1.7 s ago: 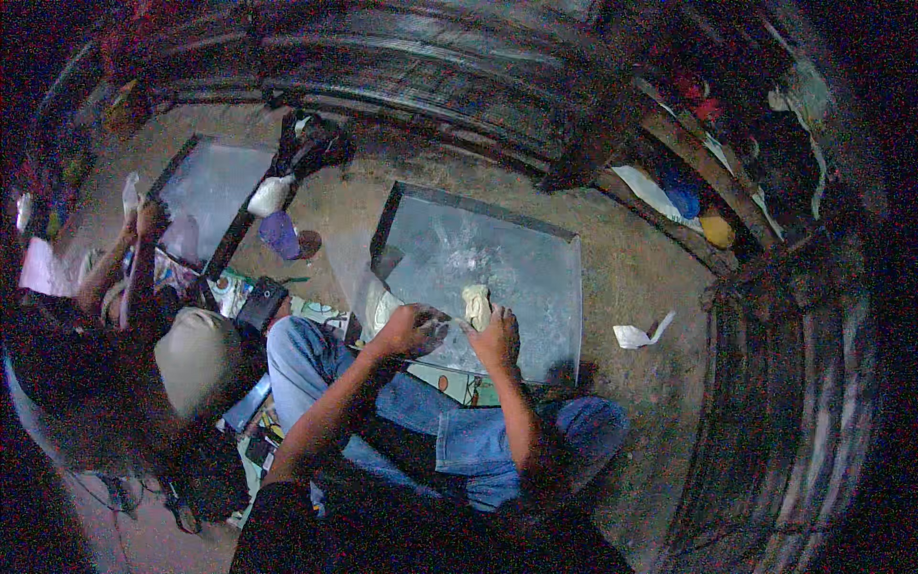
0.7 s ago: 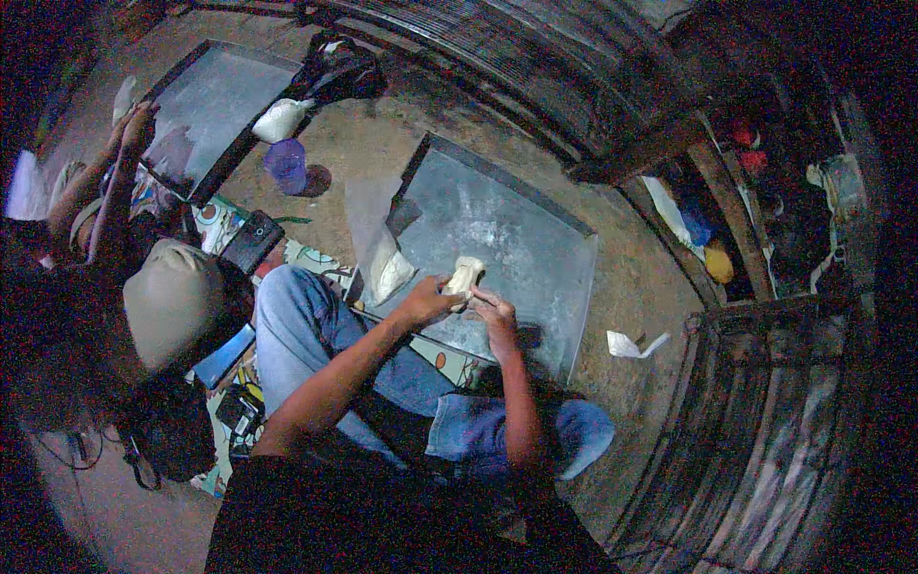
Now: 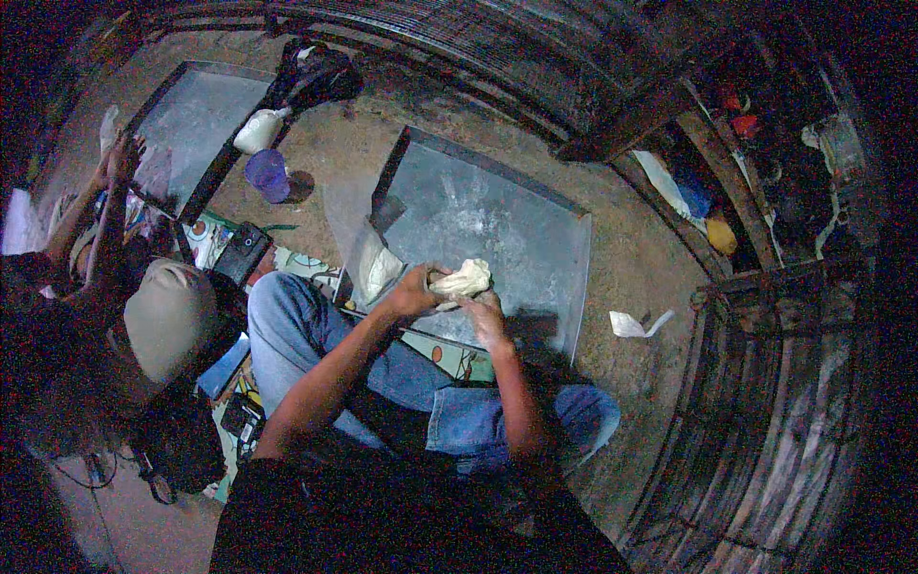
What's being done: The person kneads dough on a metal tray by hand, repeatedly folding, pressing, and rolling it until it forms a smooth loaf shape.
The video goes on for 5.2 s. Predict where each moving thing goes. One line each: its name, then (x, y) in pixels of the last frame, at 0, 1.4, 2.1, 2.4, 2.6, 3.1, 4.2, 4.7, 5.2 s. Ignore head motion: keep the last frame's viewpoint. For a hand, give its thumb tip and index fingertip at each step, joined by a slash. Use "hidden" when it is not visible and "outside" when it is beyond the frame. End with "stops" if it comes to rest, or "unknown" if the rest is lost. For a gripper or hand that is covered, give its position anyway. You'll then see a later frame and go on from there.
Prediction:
pale lump of dough: (462, 281) (462, 294) (458, 296) (462, 294) (464, 295) (460, 294) (462, 288) (455, 286) (421, 287)
left hand: (449, 297)/(449, 276) (456, 307)/(455, 306) (449, 297)/(448, 297) (451, 299)/(455, 288) (452, 299)/(456, 285) (447, 295)/(452, 280) (448, 293)/(458, 272) (452, 284)/(450, 276) (435, 261)/(434, 259)
right hand: (455, 295)/(460, 273) (456, 287)/(461, 279) (467, 294)/(471, 280) (473, 290)/(484, 273) (469, 298)/(471, 284) (479, 301)/(477, 287) (473, 302)/(475, 280) (440, 317)/(452, 282) (415, 317)/(431, 282)

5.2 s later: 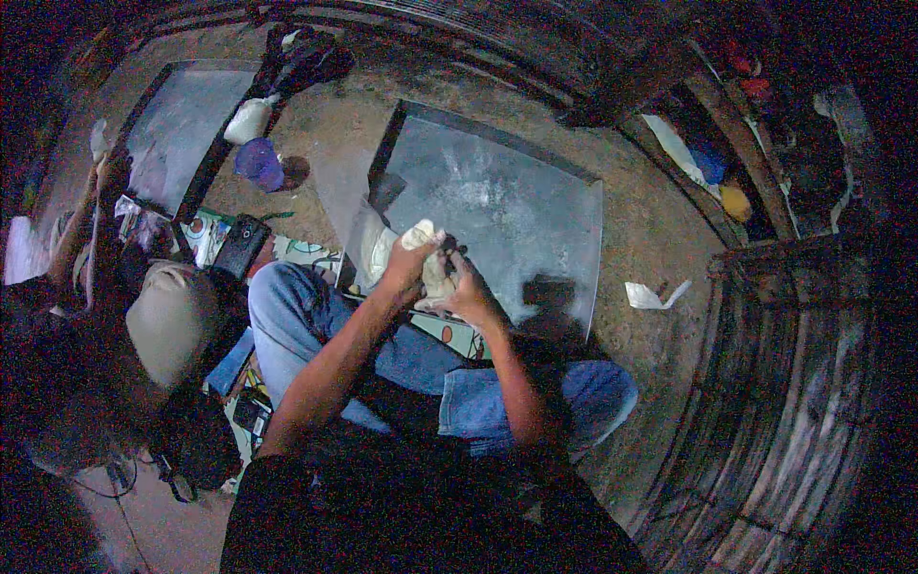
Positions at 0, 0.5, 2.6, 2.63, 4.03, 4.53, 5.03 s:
pale lump of dough: (432, 265) (452, 275) (440, 274) (439, 273) (436, 266) (465, 270) (484, 259)
left hand: (444, 238)/(443, 235) (429, 224)/(465, 221) (407, 201)/(415, 229) (407, 201)/(415, 228) (412, 205)/(423, 231) (457, 272)/(460, 262) (467, 271)/(467, 250)
right hand: (427, 297)/(442, 259) (444, 291)/(436, 274) (458, 308)/(455, 276) (459, 310)/(456, 279) (446, 287)/(438, 276) (480, 284)/(481, 264) (496, 265)/(501, 251)

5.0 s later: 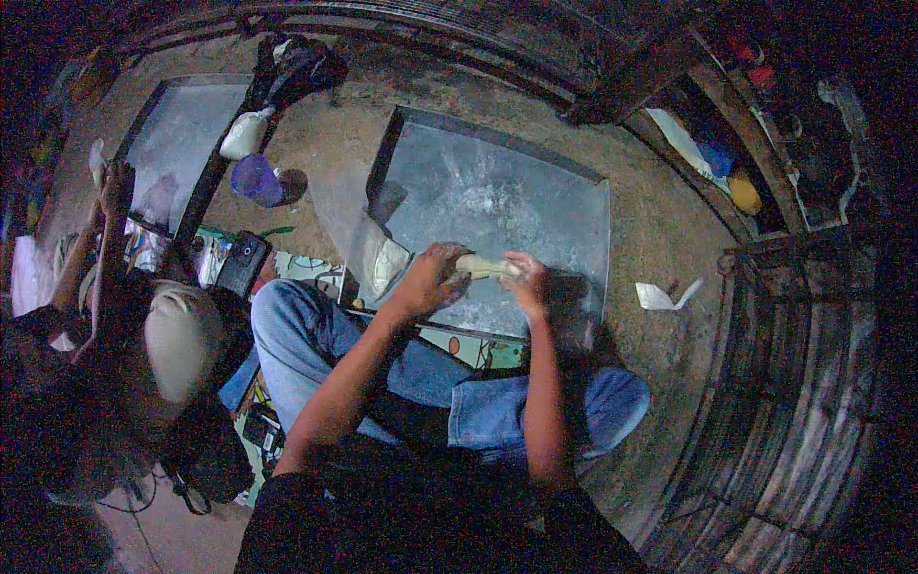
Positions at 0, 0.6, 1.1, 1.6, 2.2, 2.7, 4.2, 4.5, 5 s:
pale lump of dough: (483, 267) (484, 275) (473, 287) (475, 274) (470, 272) (477, 260) (474, 256) (474, 262) (481, 260)
left hand: (466, 280)/(466, 259) (463, 285)/(471, 264) (461, 288)/(465, 274) (459, 275)/(464, 262) (467, 311)/(472, 279) (476, 292)/(474, 273) (449, 298)/(444, 290) (446, 296)/(447, 279) (443, 291)/(439, 279)
right hand: (497, 271)/(501, 257) (487, 284)/(501, 269) (471, 298)/(477, 274) (487, 284)/(486, 252) (478, 298)/(480, 276) (499, 294)/(494, 284) (468, 281)/(471, 278) (485, 290)/(471, 274) (477, 298)/(471, 277)

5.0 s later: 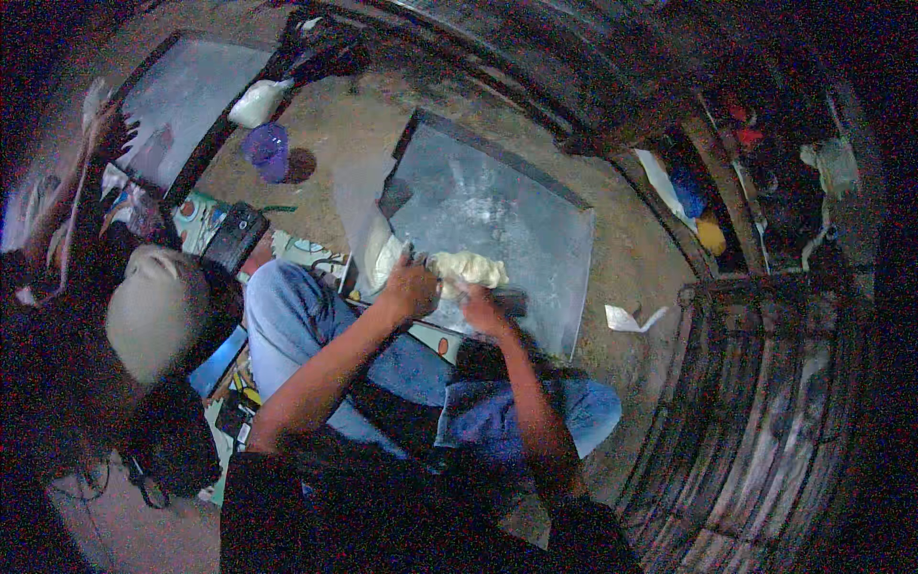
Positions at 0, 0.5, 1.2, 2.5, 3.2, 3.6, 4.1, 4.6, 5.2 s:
pale lump of dough: (468, 268) (468, 271) (465, 272) (447, 259) (480, 264) (474, 265) (462, 264) (467, 267) (471, 272)
left hand: (430, 294)/(426, 282) (433, 285)/(438, 273) (441, 287)/(440, 268) (444, 293)/(448, 276) (473, 285)/(468, 252) (464, 285)/(456, 262) (440, 290)/(436, 282) (442, 284)/(442, 278) (436, 269)/(435, 269)
right hand: (459, 305)/(454, 284) (441, 327)/(443, 314) (455, 311)/(454, 301) (460, 279)/(460, 274) (496, 264)/(488, 253) (496, 307)/(495, 286) (498, 279)/(497, 270) (486, 297)/(493, 272) (470, 327)/(467, 309)

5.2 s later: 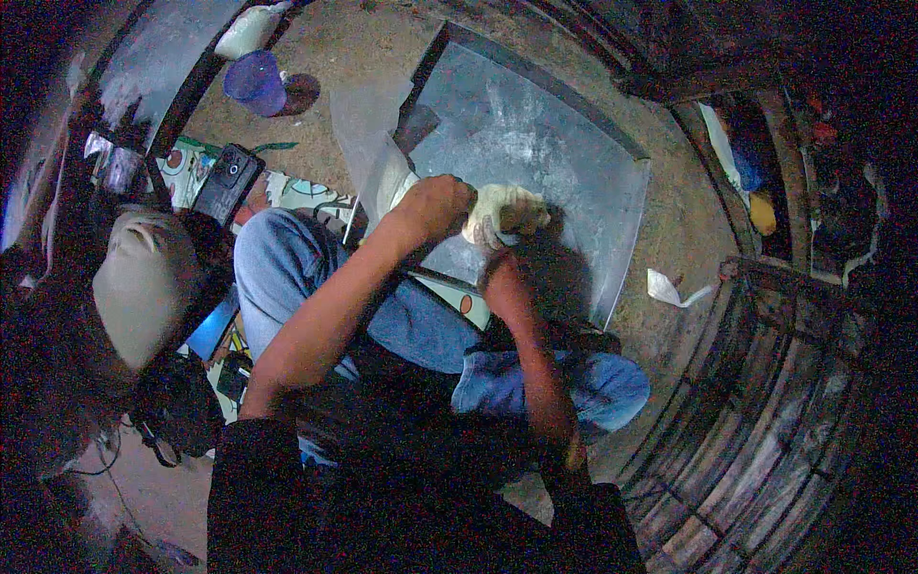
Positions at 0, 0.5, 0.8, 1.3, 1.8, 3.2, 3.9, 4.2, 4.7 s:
right hand: (497, 272)/(494, 250) (475, 250)/(482, 239) (494, 275)/(492, 256) (468, 252)/(478, 239) (486, 253)/(487, 225) (482, 258)/(483, 243) (479, 257)/(482, 235) (469, 264)/(472, 232) (460, 246)/(464, 216)

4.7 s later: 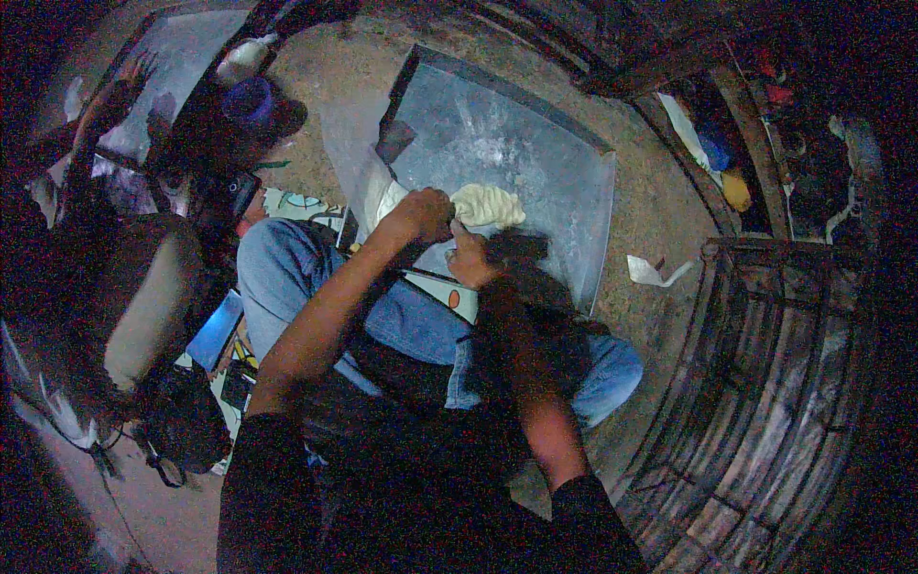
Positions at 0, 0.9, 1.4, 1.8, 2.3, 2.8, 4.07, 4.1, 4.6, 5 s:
pale lump of dough: (483, 205) (480, 206) (480, 208) (481, 208) (478, 209) (479, 209) (507, 236) (505, 235) (490, 212) (467, 222)
left hand: (444, 230)/(439, 221) (442, 235)/(435, 233) (461, 247)/(453, 245) (464, 253)/(459, 250) (456, 244)/(453, 239) (459, 222)/(462, 204) (492, 247)/(495, 229) (490, 245)/(493, 229) (479, 185)/(497, 201) (472, 219)/(469, 216)
right hand: (451, 253)/(453, 225) (489, 239)/(498, 206) (491, 253)/(493, 220) (479, 257)/(475, 229) (484, 246)/(505, 216) (481, 232)/(498, 215) (550, 229)/(551, 229) (552, 229)/(552, 227) (495, 230)/(496, 211) (464, 264)/(460, 247)

